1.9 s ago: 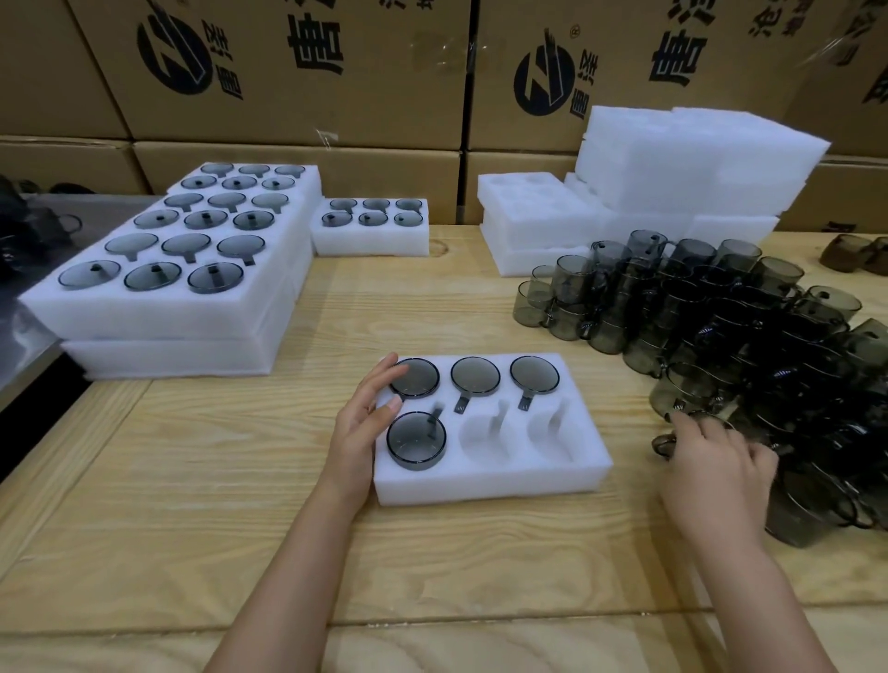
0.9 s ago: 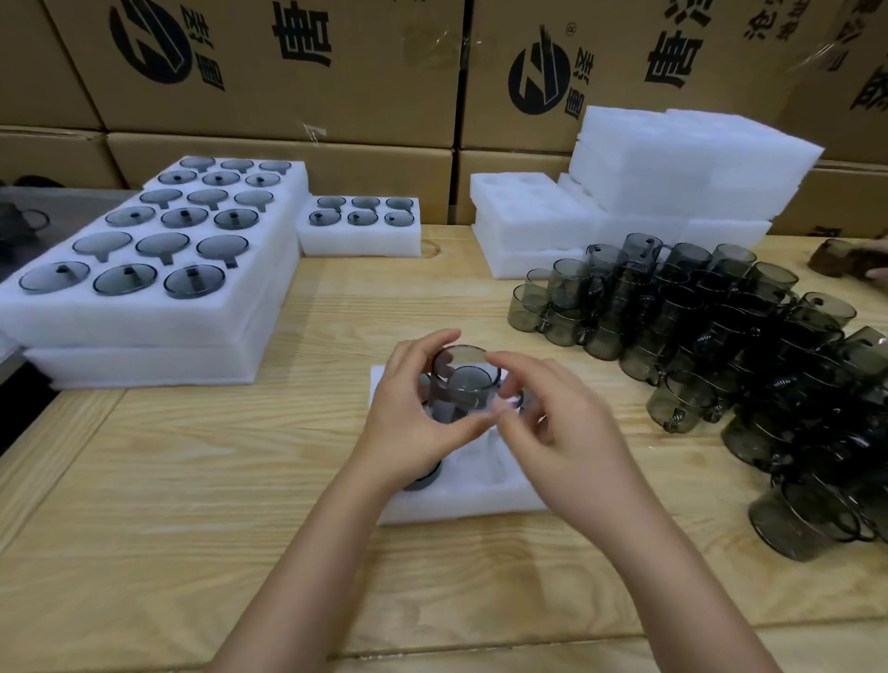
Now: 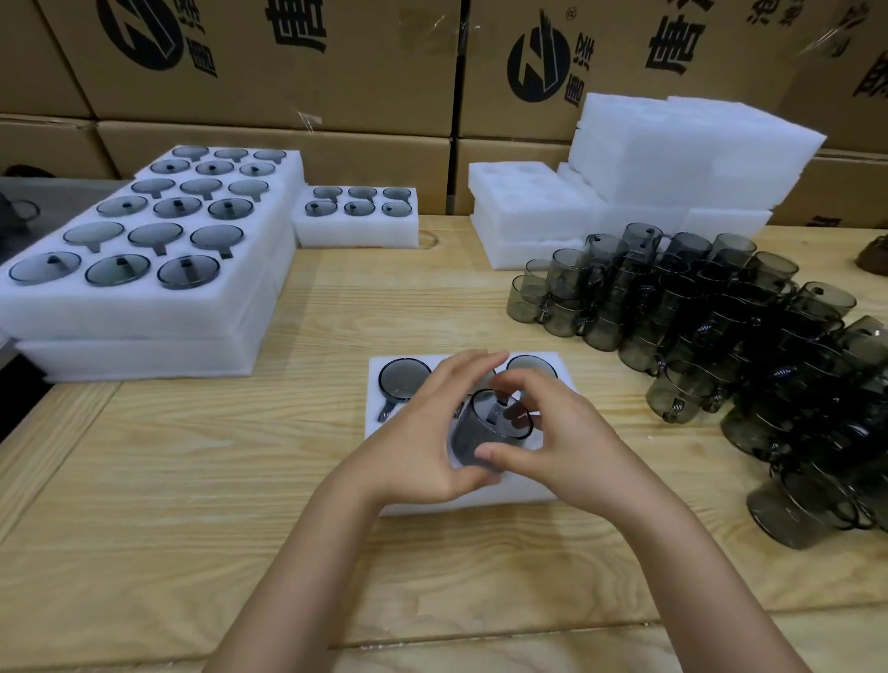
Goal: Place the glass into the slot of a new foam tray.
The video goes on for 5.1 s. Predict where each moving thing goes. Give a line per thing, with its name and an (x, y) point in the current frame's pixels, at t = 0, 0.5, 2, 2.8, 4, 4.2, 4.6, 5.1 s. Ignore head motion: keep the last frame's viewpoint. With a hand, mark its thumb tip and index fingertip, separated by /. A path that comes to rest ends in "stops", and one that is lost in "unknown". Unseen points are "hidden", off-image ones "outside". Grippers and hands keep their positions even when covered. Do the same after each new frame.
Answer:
smoky glass cup with handle: (491, 429) (489, 435) hidden hidden hidden hidden (472, 424) (472, 424)
smoky glass cup with handle: (676, 394) (676, 394) (677, 392) (569, 382) (557, 415) (563, 423) (559, 424) (554, 425)
left hand: (501, 469)/(510, 351) (493, 391)/(495, 334) (564, 422)/(541, 359) (559, 420)/(555, 349) (592, 457)/(554, 350) (597, 364)/(557, 305) (599, 402)/(583, 361) (610, 403)/(577, 347)
right hand: (473, 449)/(480, 382) (473, 422)/(461, 361) (645, 390)/(660, 363) (596, 392)/(595, 396) (532, 439)/(534, 377) (564, 374)/(553, 335) (514, 418)/(522, 349) (535, 395)/(532, 361)

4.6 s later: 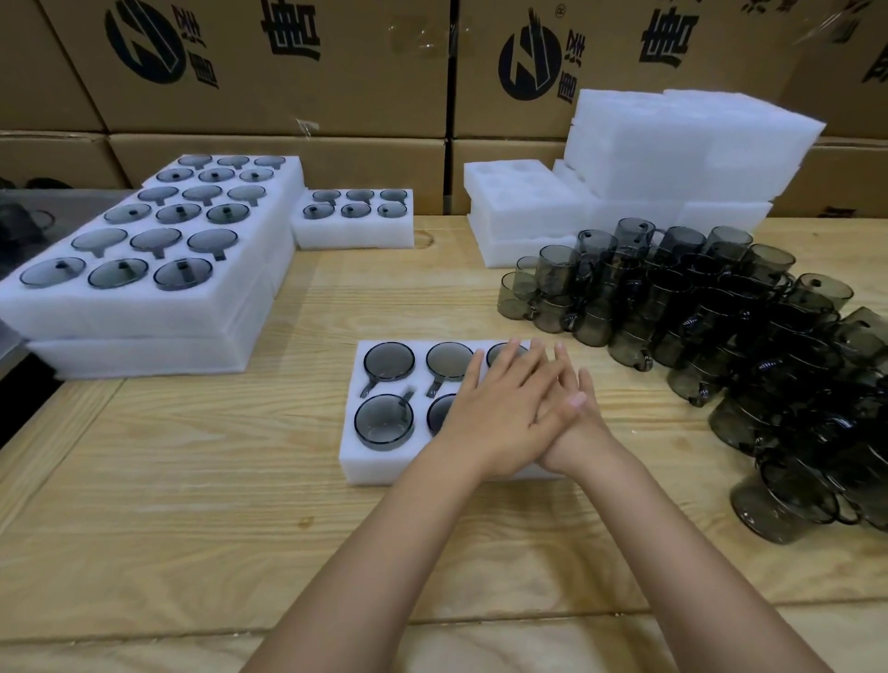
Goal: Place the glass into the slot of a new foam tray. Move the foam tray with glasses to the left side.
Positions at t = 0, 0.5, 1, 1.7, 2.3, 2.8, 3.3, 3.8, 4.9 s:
white foam tray: (455, 411) (455, 411) (456, 410) (415, 337) (360, 173) (356, 183) (346, 182) stops
white foam tray: (520, 196) (520, 196) (520, 196) (520, 196) (520, 196) (520, 196) (520, 196) (511, 193) (486, 427)
smoky glass cup with handle: (452, 418) (452, 418) (458, 418) (418, 338) (359, 160) (354, 175) (342, 173) stops
smoky glass cup with handle: (534, 417) (529, 418) (525, 419) (478, 338) (401, 162) (393, 176) (382, 174) stops
left hand: (573, 395)/(563, 356) (585, 396)/(557, 342) (427, 337)/(394, 287) (251, 333)/(319, 323) (367, 361)/(374, 352) (371, 357)/(378, 356) (373, 360)/(376, 357) (368, 359)/(376, 354) (377, 421)/(389, 393)
right hand: (496, 412)/(505, 344) (512, 389)/(511, 356) (553, 421)/(545, 408) (496, 356)/(492, 347) (412, 172)/(420, 178) (386, 205)/(413, 189) (385, 207)/(418, 201) (505, 213)/(510, 217) (649, 392)/(647, 361)

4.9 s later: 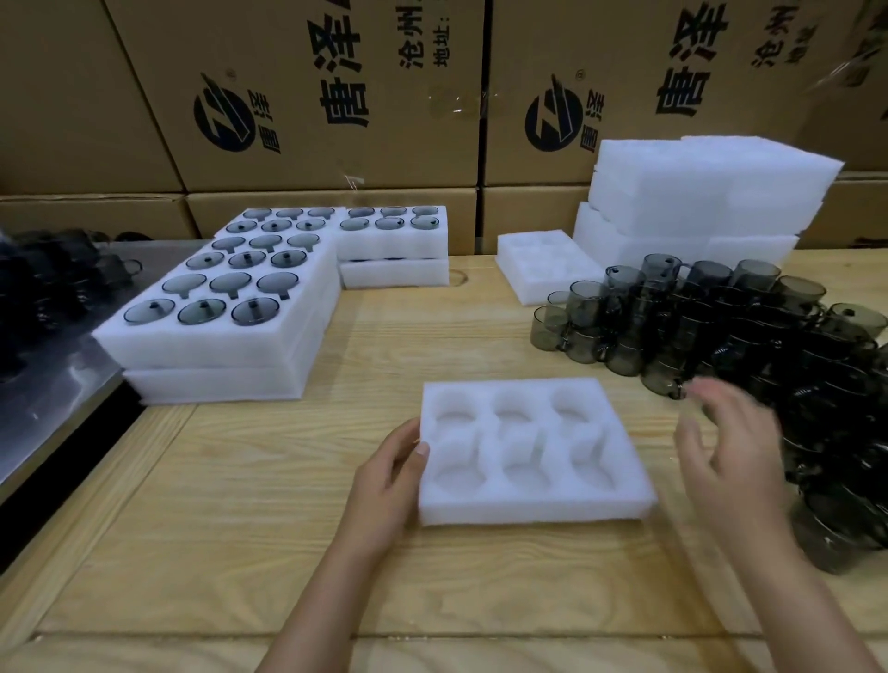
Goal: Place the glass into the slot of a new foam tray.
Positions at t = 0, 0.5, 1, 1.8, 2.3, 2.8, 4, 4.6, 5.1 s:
smoky glass cup with handle: (760, 337) (765, 339) (758, 332) (461, 383) (451, 383) (455, 385) (458, 399) stops
smoky glass cup with handle: (586, 303) (586, 303) (586, 303) (586, 303) (586, 303) (586, 303) (586, 303) (586, 302) (544, 308)
left hand: (426, 444)/(435, 418) (409, 438)/(425, 423) (404, 428)/(411, 417) (448, 409)/(449, 365) (437, 392)/(437, 371) (443, 395)/(443, 370) (438, 372)/(445, 351) (434, 392)/(450, 370) (450, 385)/(450, 369)
right hand: (684, 417)/(681, 388) (751, 356)/(767, 340) (733, 347)/(744, 340) (454, 391)/(454, 376) (457, 392)/(436, 373) (459, 395)/(439, 378) (434, 387)/(438, 358) (584, 302)/(596, 280) (542, 295)/(550, 311)

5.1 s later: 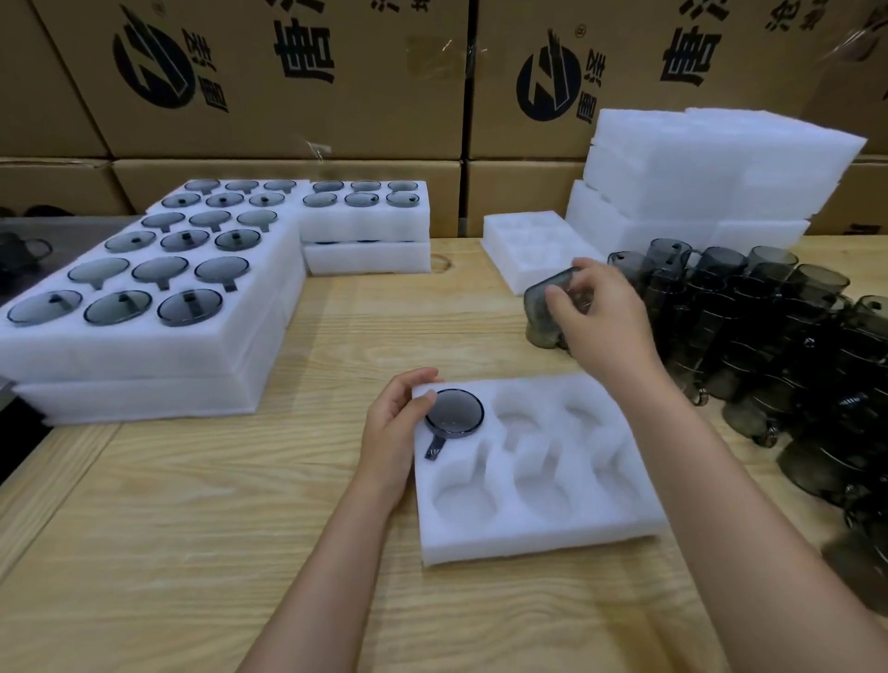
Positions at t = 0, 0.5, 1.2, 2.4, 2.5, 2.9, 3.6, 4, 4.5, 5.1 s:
smoky glass cup with handle: (555, 303) (526, 375) (538, 405) (533, 417) (536, 418) (510, 393) stops
smoky glass cup with handle: hidden hidden hidden (719, 342) (719, 342) (719, 342) (710, 339) (604, 384) (618, 410) (616, 422)
left hand: (439, 395)/(439, 376) (431, 396)/(434, 369) (513, 386)/(529, 349) (546, 389)/(564, 365) (543, 389)/(562, 365) (539, 374)/(526, 350) (537, 384)/(524, 364) (552, 398)/(569, 355) (564, 415)/(582, 396) (590, 380)/(586, 343)
right hand: (551, 287)/(562, 306) (493, 310)/(525, 341) (504, 376)/(526, 345) (485, 425)/(475, 366) (486, 425)/(476, 366) (569, 349)/(554, 344) (711, 335)/(704, 322) (614, 375)/(608, 365) (618, 390)/(617, 391) (606, 355)/(588, 335)

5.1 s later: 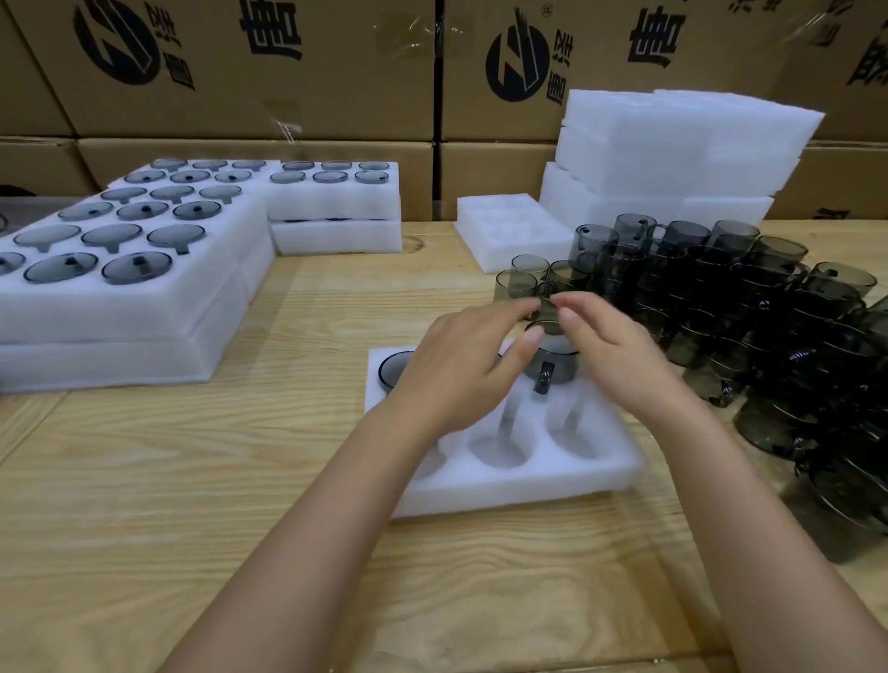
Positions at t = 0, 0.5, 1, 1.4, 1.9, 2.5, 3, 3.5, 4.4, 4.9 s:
white foam tray: (497, 427) (489, 424) (468, 394) (456, 381) stops
smoky glass cup with handle: (552, 359) (543, 360) (506, 331) stops
smoky glass cup with handle: (641, 342) (641, 342) (641, 342) (645, 342) (647, 348) (535, 377) (478, 369) (527, 359) (538, 372) (542, 368)
left hand: (535, 327)/(537, 298) (582, 371)/(534, 319) (530, 415)/(480, 392) (525, 398)/(486, 367) (522, 404)/(489, 369) (533, 401)/(480, 317) (530, 389)/(434, 304) (520, 397)/(485, 335) (505, 396)/(503, 351) (508, 344)/(504, 310)
right hand: (558, 310)/(541, 293) (504, 388)/(499, 326) (506, 314)/(508, 299) (634, 355)/(648, 331) (636, 357)/(647, 336) (546, 350)/(549, 359) (450, 384)/(484, 326) (510, 371)/(523, 316) (505, 374)/(509, 324) (565, 315)/(548, 297)

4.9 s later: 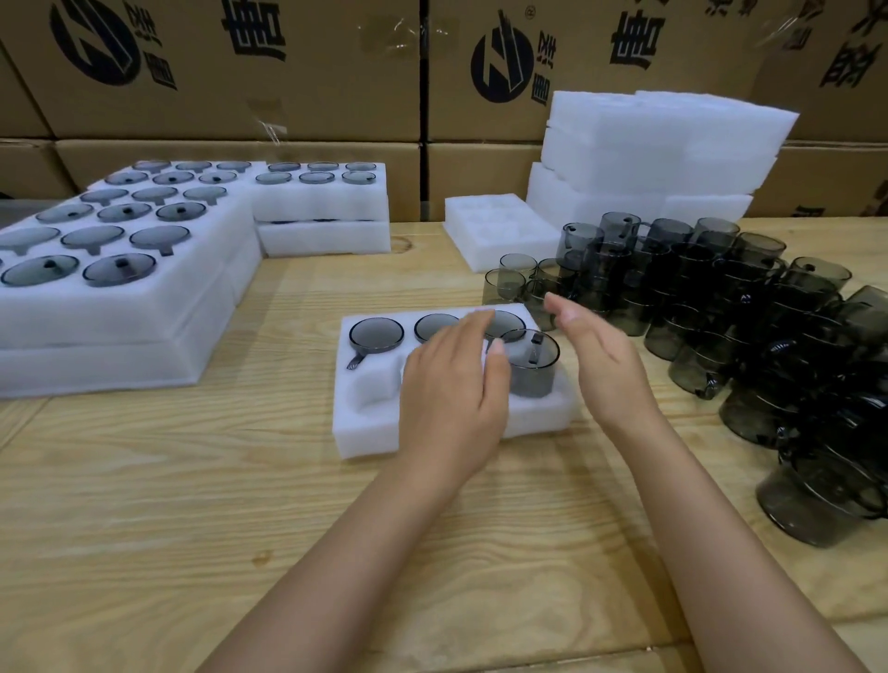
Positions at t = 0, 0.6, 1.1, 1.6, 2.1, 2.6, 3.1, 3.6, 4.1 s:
smoky glass cup with handle: (531, 364) (523, 369) (514, 371) stops
smoky glass cup with handle: (702, 368) (702, 368) (702, 368) (697, 363) (602, 368) (467, 356) (448, 371) stops
left hand: (497, 340)/(494, 307) (574, 332)/(568, 321) (576, 434)/(553, 372) (479, 372)/(454, 358) (428, 375)/(417, 377) (499, 383)/(455, 298) (468, 379)/(425, 323) (468, 390)/(426, 344) (455, 398)/(427, 348)
right hand: (553, 311)/(536, 294) (491, 374)/(509, 310) (518, 346)/(530, 305) (657, 358)/(690, 352) (588, 367)/(602, 365) (488, 367)/(494, 363) (439, 371)/(454, 317) (440, 374)/(448, 339) (437, 381)/(452, 354)

